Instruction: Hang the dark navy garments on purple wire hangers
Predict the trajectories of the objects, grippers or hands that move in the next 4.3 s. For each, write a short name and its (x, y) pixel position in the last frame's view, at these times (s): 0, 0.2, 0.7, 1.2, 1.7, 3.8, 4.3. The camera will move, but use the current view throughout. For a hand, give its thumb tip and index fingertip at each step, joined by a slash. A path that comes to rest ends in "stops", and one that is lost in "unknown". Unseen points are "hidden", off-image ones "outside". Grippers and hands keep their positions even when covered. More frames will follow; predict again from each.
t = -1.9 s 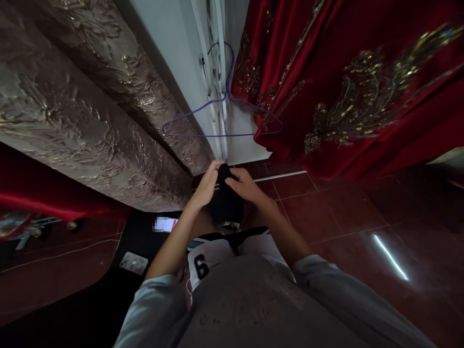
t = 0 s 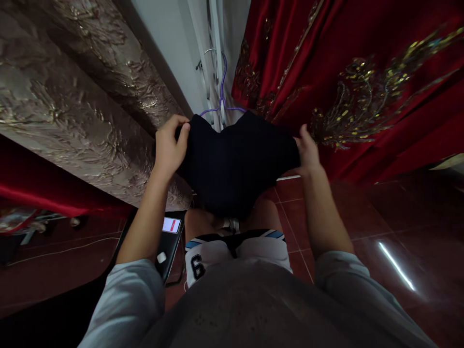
dark navy garment: (232, 162) (243, 159) (215, 214) (218, 187) (232, 167) (233, 154) (222, 198)
purple wire hanger: (222, 108) (225, 101) (198, 153) (178, 141) (215, 114) (205, 107) (205, 107)
left hand: (191, 124)/(193, 121) (216, 132)/(216, 112) (210, 166)/(216, 165) (168, 156)/(164, 146) (213, 177)/(216, 170) unknown
right hand: (287, 128)/(273, 137) (294, 130)/(286, 130) (240, 198)/(229, 190) (248, 133)/(249, 142) (299, 122)/(291, 130) (216, 174)/(221, 183) (218, 188)/(215, 184)

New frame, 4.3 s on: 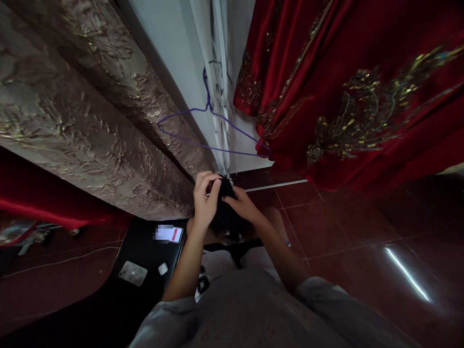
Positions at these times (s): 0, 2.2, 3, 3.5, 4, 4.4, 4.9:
dark navy garment: (227, 208) (244, 153) (212, 181) (219, 166) (228, 169) (230, 168) (231, 165)
purple wire hanger: (211, 116) (193, 119) (241, 124) (230, 107) (230, 118) stops
left hand: (217, 182)/(221, 180) (189, 139)/(185, 145) (185, 167)/(201, 165) (197, 180)/(189, 170) (205, 195)/(201, 191) (198, 205)/(186, 193) (237, 205)/(237, 210)
right hand: (223, 198)/(220, 193) (340, 97)/(273, 114) (253, 166)/(270, 137) (263, 149)/(276, 113) (240, 180)/(248, 174) (238, 200)/(241, 210) (240, 186)/(241, 194)

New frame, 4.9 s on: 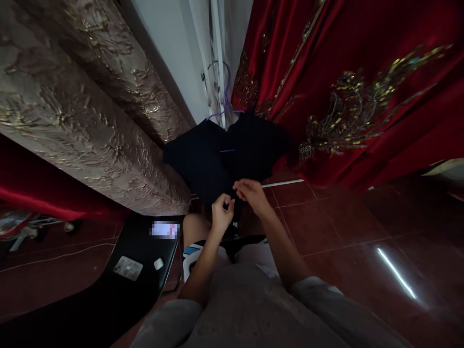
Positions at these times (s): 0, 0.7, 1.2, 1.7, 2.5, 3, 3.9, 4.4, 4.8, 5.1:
dark navy garment: (226, 159) (230, 164) (222, 162) (235, 164) (232, 197) (220, 177) (243, 172) (236, 166) (248, 148) (222, 213)
purple wire hanger: (226, 113) (226, 113) (226, 113) (226, 113) (226, 113) (233, 113) (224, 113) (222, 113) (244, 79) (197, 158)
left hand: (232, 199)/(231, 204) (229, 152)/(233, 149) (202, 143)/(201, 140) (197, 169)/(196, 173) (225, 206)/(227, 206) (171, 165)/(176, 163) (187, 134)/(189, 130) (183, 135)/(186, 136) (202, 133)/(203, 119) (201, 154)/(216, 149)
right hand: (234, 179)/(235, 187) (232, 150)/(235, 162) (228, 159)/(231, 169) (239, 176)/(241, 184) (227, 153)/(219, 149) (249, 149)/(257, 158) (291, 133)/(294, 142) unknown

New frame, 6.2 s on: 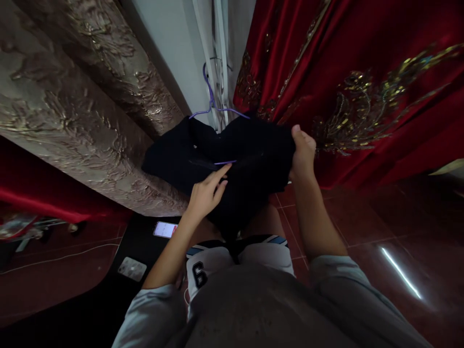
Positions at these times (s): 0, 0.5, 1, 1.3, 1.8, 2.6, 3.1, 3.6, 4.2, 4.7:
dark navy garment: (228, 169) (228, 167) (231, 163) (232, 162) (230, 163) (232, 169) (228, 166) (238, 161) (230, 208) (226, 192)
left hand: (225, 181)/(227, 162) (215, 190)/(218, 190) (225, 196)/(227, 198) (225, 198)/(226, 198) (233, 204)/(229, 204) (231, 149)/(232, 148) (227, 154)/(228, 153) (182, 161)/(183, 165) (227, 173)/(228, 173) (213, 203)/(211, 205)
right hand: (296, 124)/(290, 141) (291, 152)/(294, 149) (231, 204)/(232, 211) (235, 199)/(235, 210) (233, 202)/(229, 207) (238, 151)/(236, 162) (231, 154)/(228, 164) (219, 183)/(224, 192) (226, 190)/(222, 189) (226, 152)/(224, 154)

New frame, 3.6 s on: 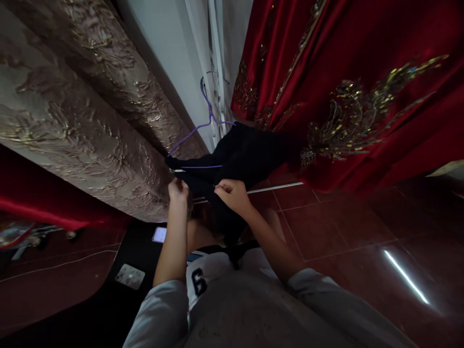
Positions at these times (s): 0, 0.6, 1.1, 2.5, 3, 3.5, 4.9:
dark navy garment: (236, 166) (228, 214) (224, 198) (240, 176) (247, 177) (242, 169) (216, 179)
purple wire hanger: (212, 125) (212, 125) (212, 125) (213, 126) (214, 125) (216, 123) (239, 124)
left hand: (180, 167)/(181, 171) (225, 180)/(225, 179) (212, 209)/(209, 211) (181, 151)/(182, 144) (190, 143)/(199, 138) (187, 151)/(188, 152) (177, 180)/(196, 181)
right hand: (217, 189)/(222, 198) (224, 196)/(220, 195) (223, 158)/(222, 160) (296, 136)/(299, 147) unknown

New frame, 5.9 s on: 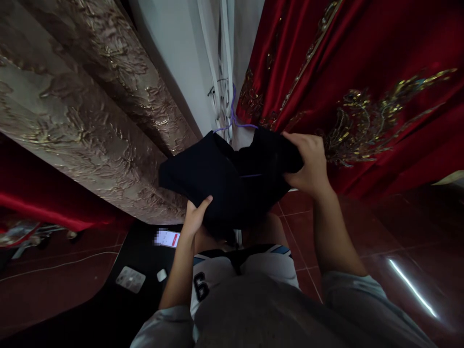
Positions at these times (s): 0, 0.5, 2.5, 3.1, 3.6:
dark navy garment: (228, 179) (233, 175) (239, 172) (237, 217) (229, 203)
right hand: (279, 165)/(281, 136) (243, 197)/(245, 202) (229, 182)/(230, 192) (226, 205)/(222, 202) (238, 160)/(235, 159)

